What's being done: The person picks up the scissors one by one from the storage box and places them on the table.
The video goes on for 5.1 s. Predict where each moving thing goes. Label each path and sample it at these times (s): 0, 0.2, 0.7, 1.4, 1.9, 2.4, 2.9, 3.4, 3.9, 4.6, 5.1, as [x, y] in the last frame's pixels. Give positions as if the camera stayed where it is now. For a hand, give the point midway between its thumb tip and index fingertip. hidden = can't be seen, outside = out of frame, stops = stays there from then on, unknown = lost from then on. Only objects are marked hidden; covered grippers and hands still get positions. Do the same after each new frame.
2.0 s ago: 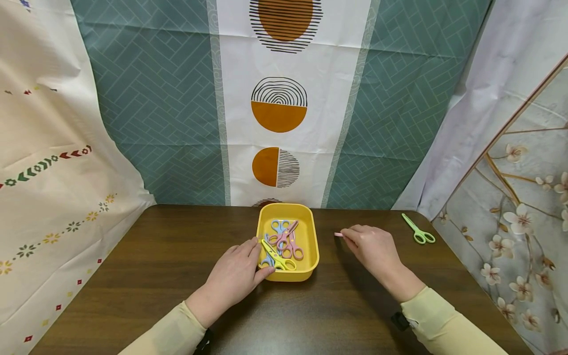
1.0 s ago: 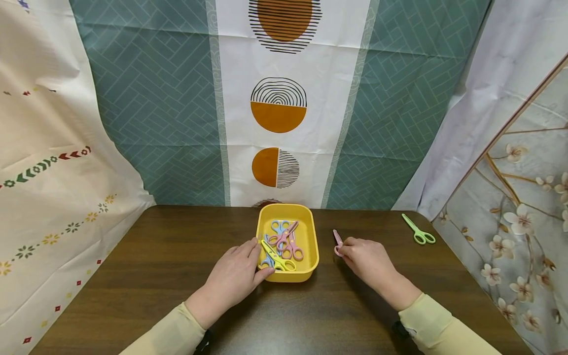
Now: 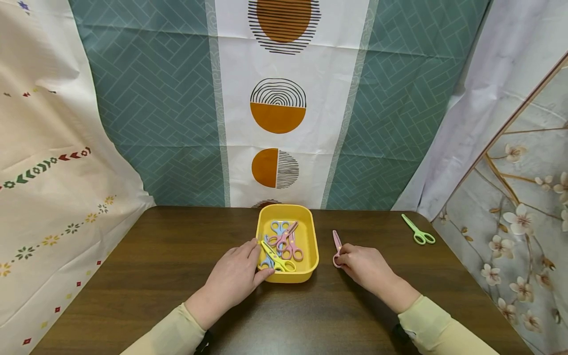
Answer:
pink scissors: [339, 248] [339, 247] [340, 248] [340, 249] [340, 249] [339, 249] [339, 248] [341, 247] [352, 240] [371, 233] [387, 232]
right hand: [337, 267] [337, 267] [333, 271] [330, 274] [329, 276] [330, 275] [330, 274] [332, 273] [342, 264] [361, 256] [375, 252]

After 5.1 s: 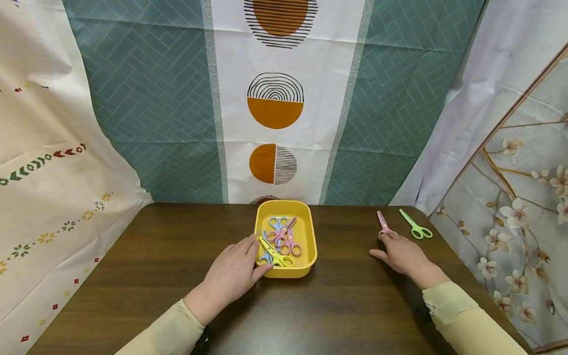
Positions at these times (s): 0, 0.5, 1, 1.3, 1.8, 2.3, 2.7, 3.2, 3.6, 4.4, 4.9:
pink scissors: [385, 227] [395, 225] stops
right hand: [373, 248] [383, 246] [387, 244] [389, 243] [391, 240] [391, 240] [392, 240] [392, 240] [396, 241] [392, 238] [361, 232]

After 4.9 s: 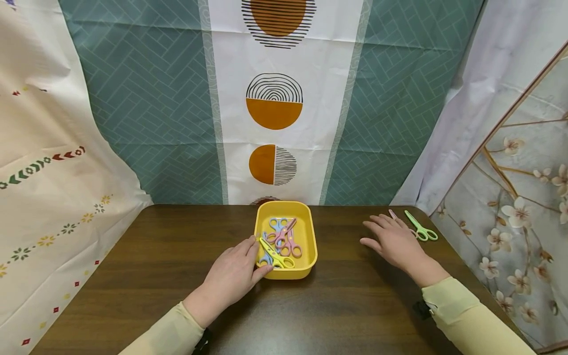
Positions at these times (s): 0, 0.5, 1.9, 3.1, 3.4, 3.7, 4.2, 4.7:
pink scissors: [291, 245] [291, 245] [291, 245] [291, 245] [291, 245] [291, 245] [291, 245] [289, 233]
right hand: [362, 232] [333, 235] [297, 246] [284, 262] stops

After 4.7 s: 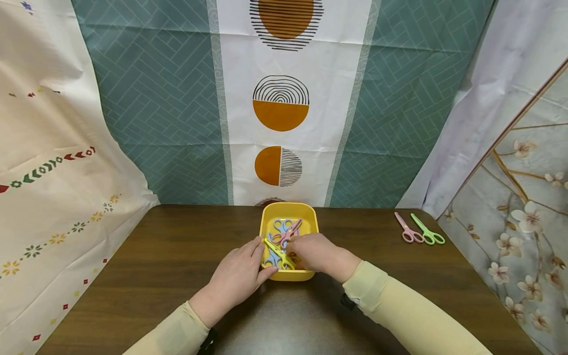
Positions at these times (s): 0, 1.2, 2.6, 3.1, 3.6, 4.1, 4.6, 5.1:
right hand: [290, 263] [289, 262] [295, 255] [293, 257] [293, 257] [283, 247] [293, 241] [296, 239]

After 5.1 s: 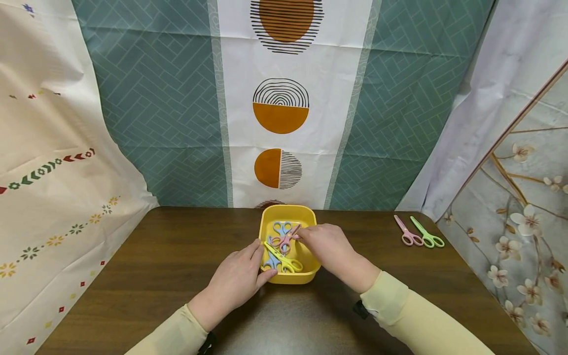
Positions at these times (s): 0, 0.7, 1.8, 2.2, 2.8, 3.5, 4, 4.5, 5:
pink scissors: [297, 236] [307, 233] [328, 226] [337, 229] [340, 239] [341, 250] stops
right hand: [296, 241] [306, 237] [329, 229] [338, 233] [339, 244] [339, 263] [337, 271] stops

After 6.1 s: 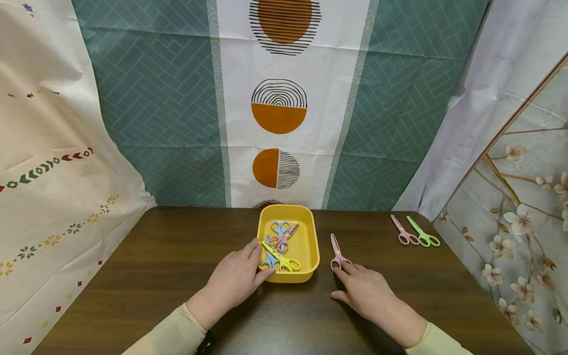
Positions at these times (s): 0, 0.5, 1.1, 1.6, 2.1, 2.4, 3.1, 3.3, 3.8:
pink scissors: [338, 253] [338, 253] [343, 247] [350, 241] [357, 236] [361, 234] [371, 230] [373, 229] [380, 229]
right hand: [331, 282] [330, 282] [334, 273] [341, 265] [348, 259] [352, 255] [362, 251] [365, 250] [371, 248]

